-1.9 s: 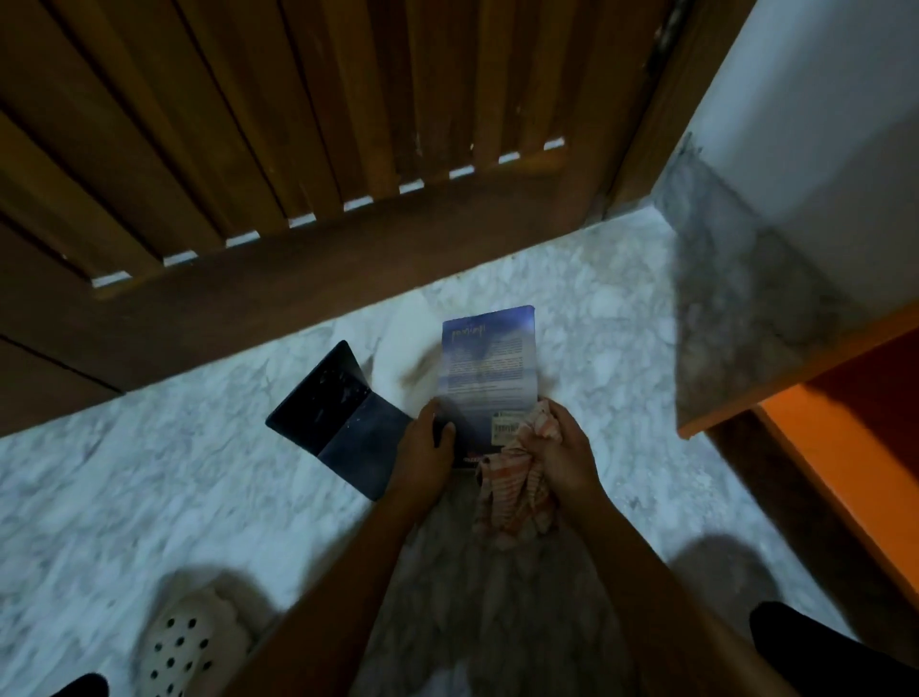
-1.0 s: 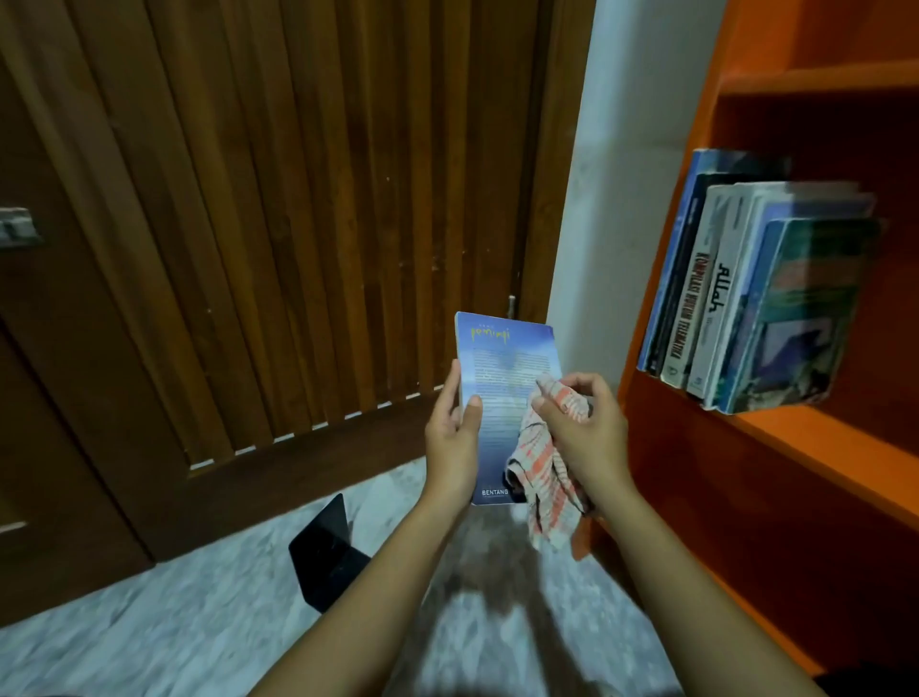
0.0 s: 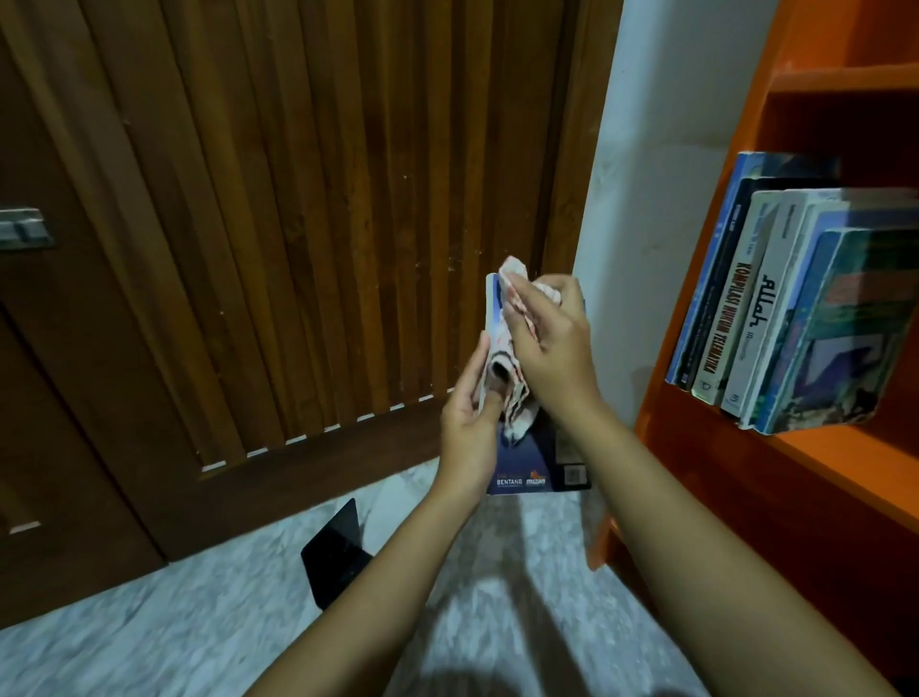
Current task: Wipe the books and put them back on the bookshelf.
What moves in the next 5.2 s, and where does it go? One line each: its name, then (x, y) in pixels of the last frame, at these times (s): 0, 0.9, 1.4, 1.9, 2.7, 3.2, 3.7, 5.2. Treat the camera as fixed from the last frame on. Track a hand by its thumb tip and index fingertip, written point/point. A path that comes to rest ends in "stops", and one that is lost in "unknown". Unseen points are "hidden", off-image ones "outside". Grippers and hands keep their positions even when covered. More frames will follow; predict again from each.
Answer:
blue paperback book: (528, 424) (479, 356) (497, 367) (486, 390) (476, 405) (499, 411) (529, 413) (721, 346)
white and red striped cloth: (510, 359) (525, 434) (560, 455) (546, 479) (491, 507) (542, 440) (569, 382) (769, 464)
left hand: (506, 376)/(492, 328) (456, 359)/(430, 322) (450, 365)/(437, 326) (437, 381)/(425, 344) (459, 361)/(411, 314) (432, 340)/(417, 298) (479, 336)/(471, 294) (687, 259)/(683, 205)
right hand: (515, 305)/(510, 271) (534, 396)/(531, 370) (553, 404)/(559, 373) (522, 435)/(539, 386) (490, 466)/(484, 402) (532, 370)/(536, 330) (583, 307)/(582, 282) (768, 368)/(761, 346)

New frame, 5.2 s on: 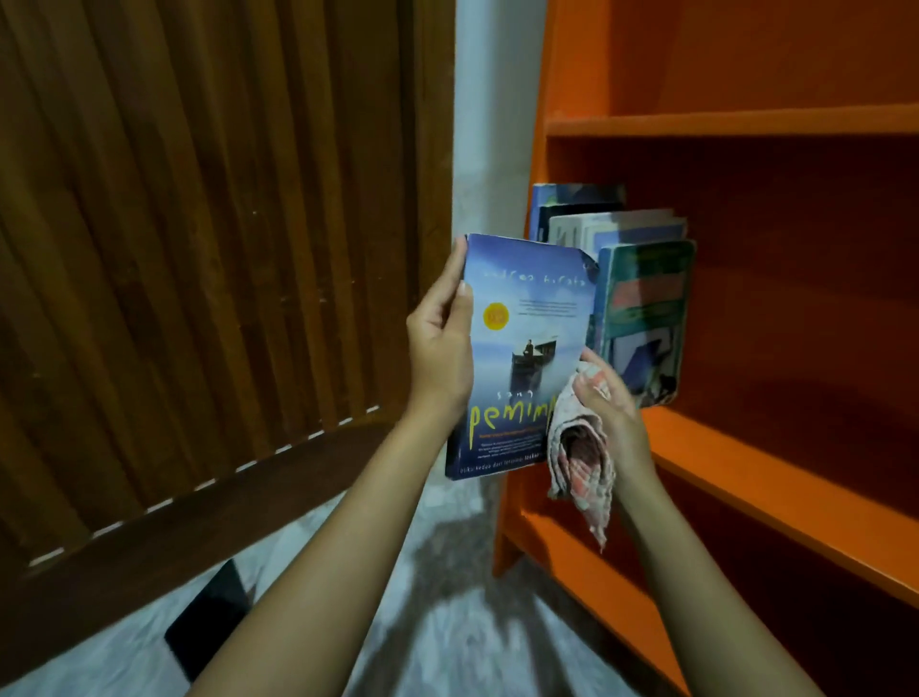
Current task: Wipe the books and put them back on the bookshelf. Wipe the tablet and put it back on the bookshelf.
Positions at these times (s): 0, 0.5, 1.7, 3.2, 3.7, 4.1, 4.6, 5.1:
blue paperback book: (523, 355) (663, 328) (651, 322) hidden hidden hidden hidden (574, 416)
white and red striped cloth: (580, 453) (678, 416) (663, 405) (329, 582) (325, 632) (353, 557) (380, 501) (360, 547)
black L-shaped bookend (tablet-like): (210, 621) (210, 621) (210, 621) (236, 642) (252, 652) (296, 567) (325, 483) (348, 471)
left hand: (472, 282)/(464, 235) (655, 303)/(599, 245) (631, 325)/(602, 264) (211, 550)/(206, 535) (219, 580)/(234, 548) (229, 523)/(231, 490) (265, 439)/(265, 392) (270, 437)/(268, 393)
right hand: (566, 369)/(567, 350) (691, 358)/(698, 330) (686, 349)/(688, 329) (301, 539)/(299, 541) (318, 593)/(317, 590) (341, 519)/(334, 523) (365, 457)/(358, 447) (356, 493)/(345, 486)

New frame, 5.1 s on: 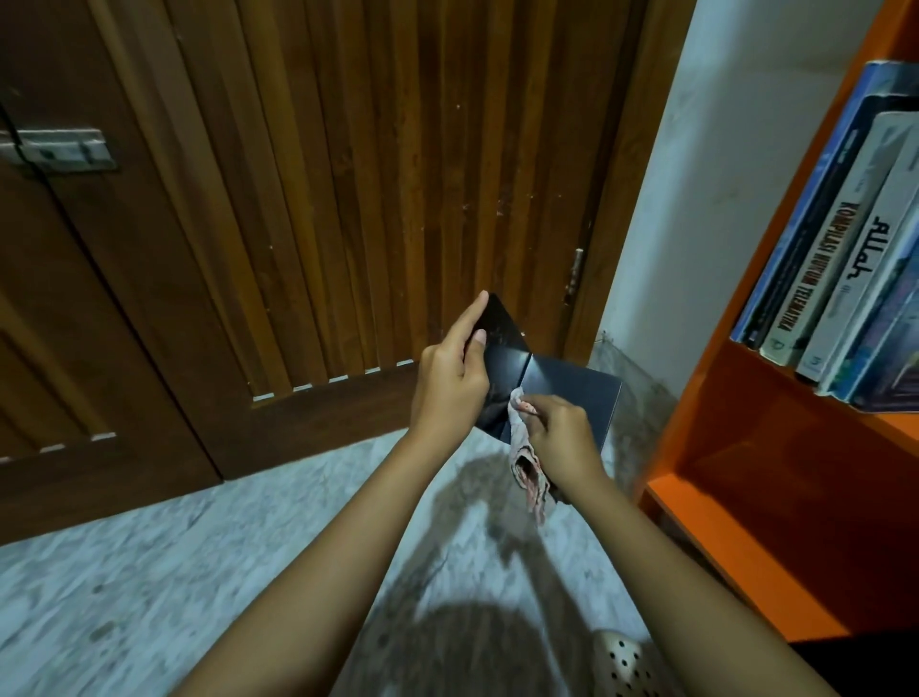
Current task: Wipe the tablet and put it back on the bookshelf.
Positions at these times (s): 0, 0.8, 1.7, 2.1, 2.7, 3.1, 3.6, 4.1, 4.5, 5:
white and red striped cloth: (527, 460) (576, 429) (509, 478) (500, 485) (514, 426) (519, 424) (541, 402) (506, 392) (491, 389) (486, 438)
black L-shaped bookend (tablet-like): (528, 385) (494, 415) (513, 372) (494, 359) (537, 380) (548, 390) (563, 385) (571, 395) (566, 404) (547, 393)
left hand: (479, 334)/(481, 290) (451, 355)/(456, 310) (437, 351)/(420, 314) (417, 354)/(391, 322) (456, 359)/(443, 323) (478, 361)/(464, 317) (496, 355)/(490, 314) (475, 339)/(470, 299) (472, 334)/(473, 298) (442, 344)/(446, 309)
right hand: (531, 409)/(518, 399) (562, 382)/(550, 374) (528, 429)/(523, 410) (516, 432)/(509, 417) (540, 385)/(539, 367) (554, 368)/(547, 359) (567, 354)/(572, 334) (522, 342)/(531, 312) (497, 343)/(497, 311) (473, 390)/(457, 365)

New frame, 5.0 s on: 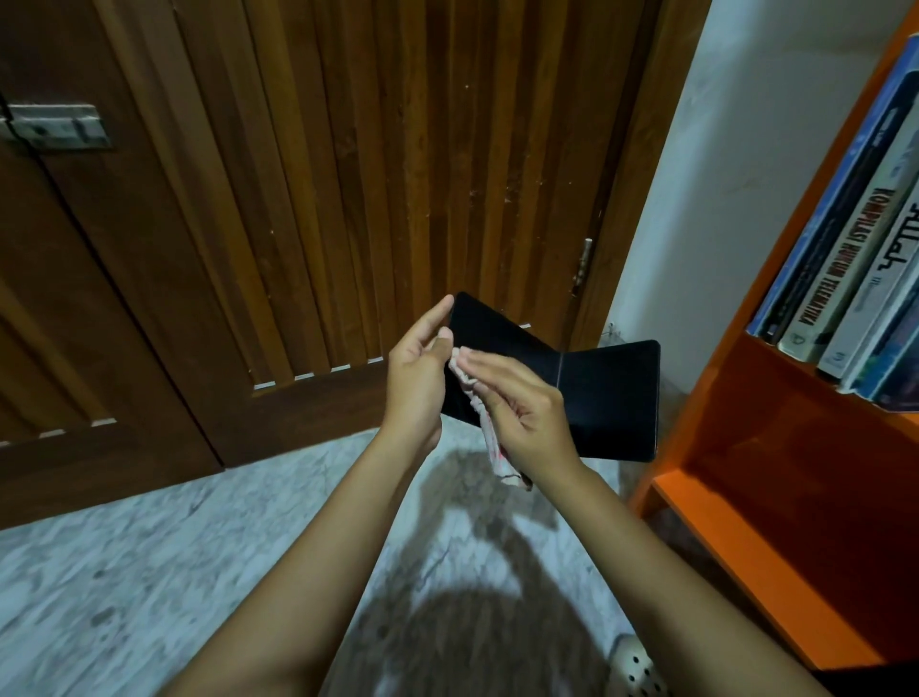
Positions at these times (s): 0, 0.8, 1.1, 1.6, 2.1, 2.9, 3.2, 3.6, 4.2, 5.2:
white and red striped cloth: (491, 431) (492, 465) (486, 480) (505, 479) (579, 437) (531, 408) (528, 433) (544, 430) (526, 462) (521, 455)
black L-shaped bookend (tablet-like): (557, 385) (528, 389) (527, 399) (508, 395) (509, 412) (510, 403) (511, 390) (517, 380) (485, 361) (486, 349)
left hand: (446, 333)/(451, 296) (441, 367)/(431, 334) (442, 381)/(427, 345) (468, 360)/(468, 328) (469, 366)/(471, 316) (510, 364)/(507, 313) (489, 352)/(488, 302) (490, 350)/(479, 299) (444, 328)/(431, 288) (466, 352)/(439, 299)
right hand: (478, 381)/(461, 355) (492, 405)/(475, 390) (462, 435)/(460, 398) (511, 395)/(508, 368) (583, 358)/(582, 343) (547, 333)/(549, 305) (513, 365)/(497, 336) (568, 364)/(572, 340) (541, 404)/(535, 372) (544, 395)/(543, 368)

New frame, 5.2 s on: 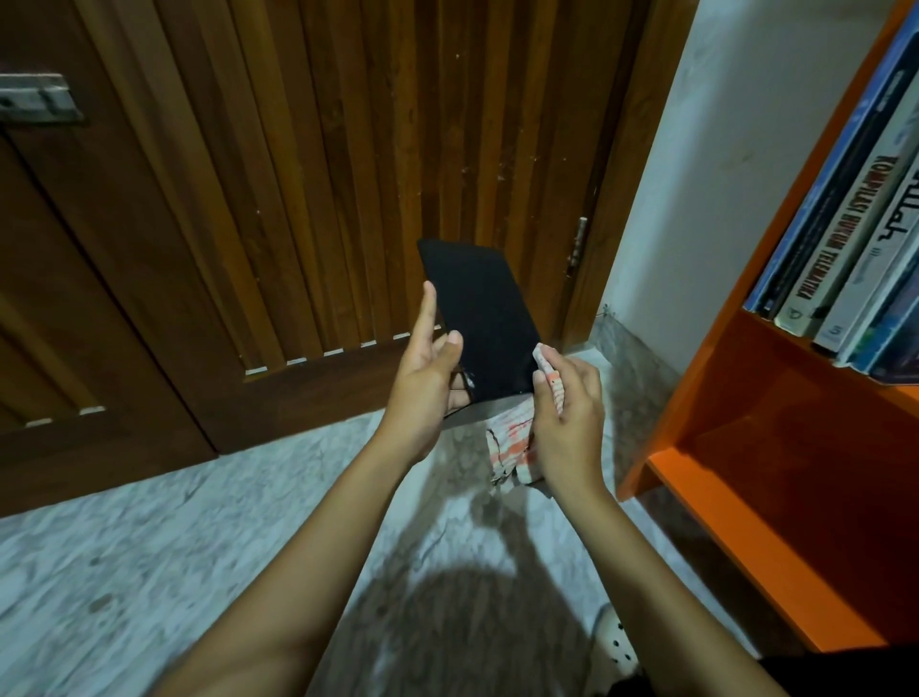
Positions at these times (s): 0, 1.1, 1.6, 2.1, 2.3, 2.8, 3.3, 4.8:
white and red striped cloth: (517, 434) (489, 444) (528, 436) (527, 446) (518, 439) (483, 475) (540, 449) (488, 474)
black L-shaped bookend (tablet-like): (481, 328) (477, 320) (480, 355) (497, 401) (496, 399) (498, 382) (510, 392) (488, 371)
left hand: (460, 331)/(432, 277) (445, 334)/(422, 278) (436, 326)/(415, 289) (467, 335)/(483, 322) (472, 335)/(494, 323) (431, 329)/(463, 326) (462, 341)/(488, 325) (436, 328)/(461, 318)
right hand: (540, 373)/(539, 346) (479, 396)/(449, 370) (545, 382)/(544, 351) (551, 368)/(548, 350) (538, 360)/(539, 343) (458, 412)/(433, 392) (576, 374)/(577, 355) (463, 413)/(450, 394)

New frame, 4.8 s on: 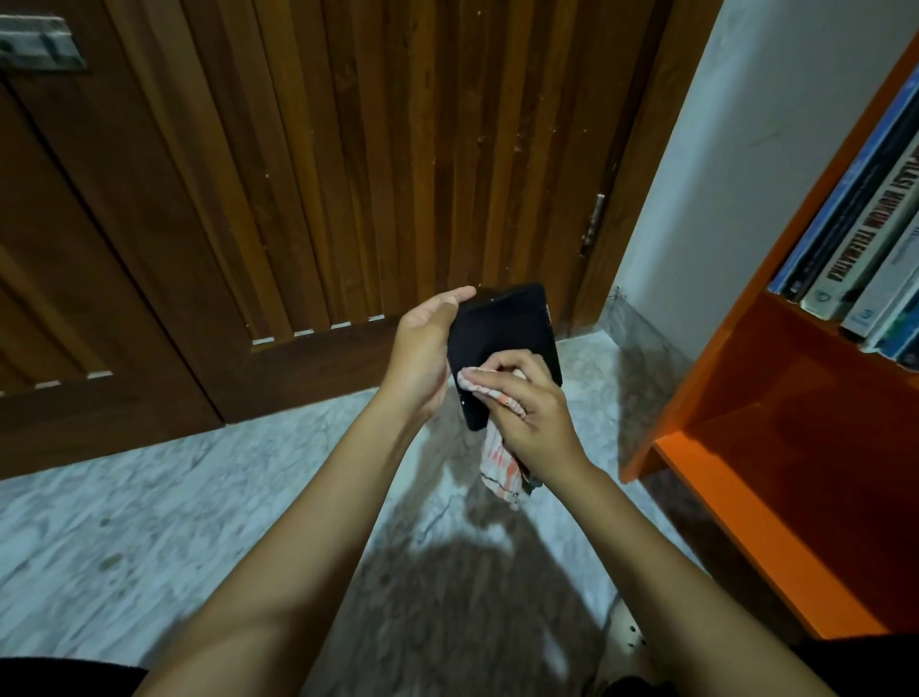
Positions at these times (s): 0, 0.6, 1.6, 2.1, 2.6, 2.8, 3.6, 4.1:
white and red striped cloth: (500, 448) (522, 489) (547, 385) (534, 443) (537, 389) (515, 407) (547, 407) (568, 446)
black L-shaped bookend (tablet-like): (503, 345) (486, 344) (519, 344) (509, 324) (507, 331) (499, 332) (513, 342) (502, 354)
left hand: (451, 299)/(477, 290) (456, 292)/(478, 290) (510, 323)/(533, 320) (488, 298)/(515, 292) (499, 317)/(521, 303) (496, 322)/(519, 307) (494, 320)/(517, 308) (505, 377)/(526, 370)
right hand: (476, 387)/(463, 367) (485, 435)/(464, 427) (591, 308)/(588, 290) (563, 366)/(547, 356) (579, 310)/(567, 300) (545, 328)/(537, 315) (590, 337)/(584, 330) (549, 360)/(542, 349)

